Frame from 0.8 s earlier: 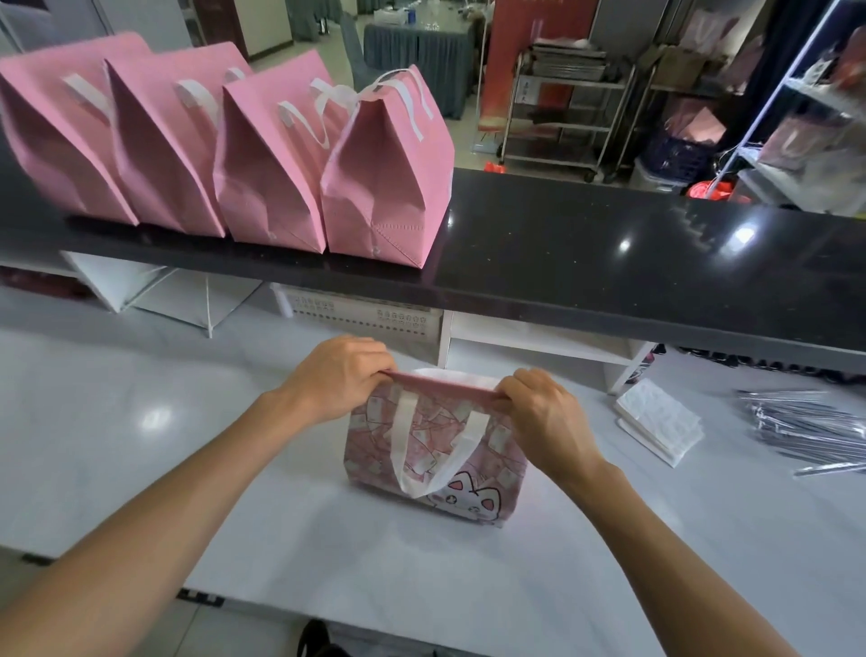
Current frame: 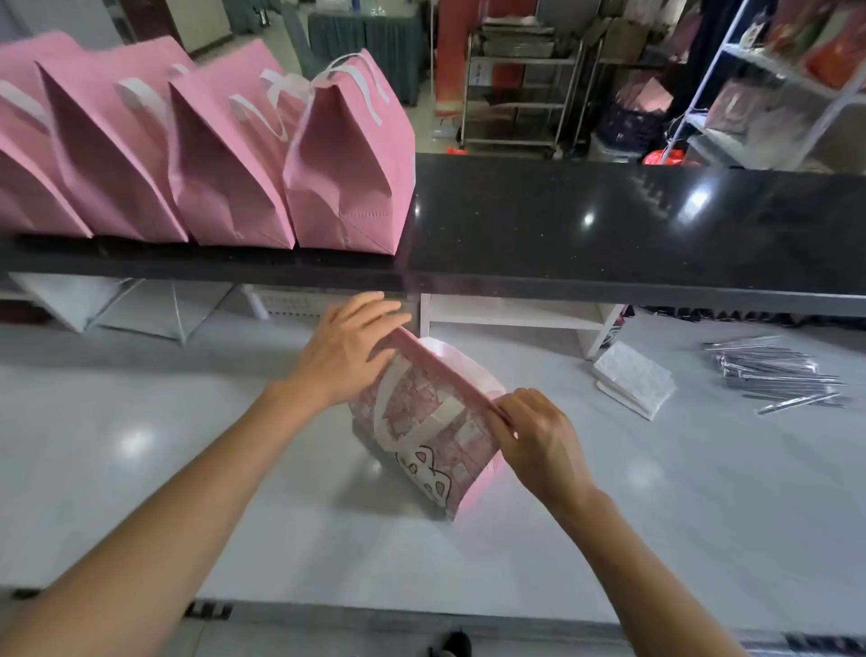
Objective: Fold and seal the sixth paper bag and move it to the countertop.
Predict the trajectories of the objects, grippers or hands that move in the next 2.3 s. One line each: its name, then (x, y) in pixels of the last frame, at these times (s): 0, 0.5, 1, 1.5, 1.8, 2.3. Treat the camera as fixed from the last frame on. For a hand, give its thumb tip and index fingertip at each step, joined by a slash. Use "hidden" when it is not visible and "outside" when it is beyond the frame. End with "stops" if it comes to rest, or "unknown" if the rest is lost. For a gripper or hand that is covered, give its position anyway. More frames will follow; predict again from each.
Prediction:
pink cat-print bag with white handles: (428, 424) (427, 443) (449, 449) (465, 350) (489, 192) (466, 165)
left hand: (388, 352)/(401, 317) (401, 516)/(398, 454) (372, 495)/(402, 452) (366, 384)/(408, 338) (405, 228)/(440, 183) (441, 180)/(441, 134)
right hand: (490, 407)/(502, 418) (421, 475)/(436, 489) (465, 542)/(468, 479) (510, 428)/(506, 370) (546, 243)/(528, 186) (514, 186)/(496, 152)

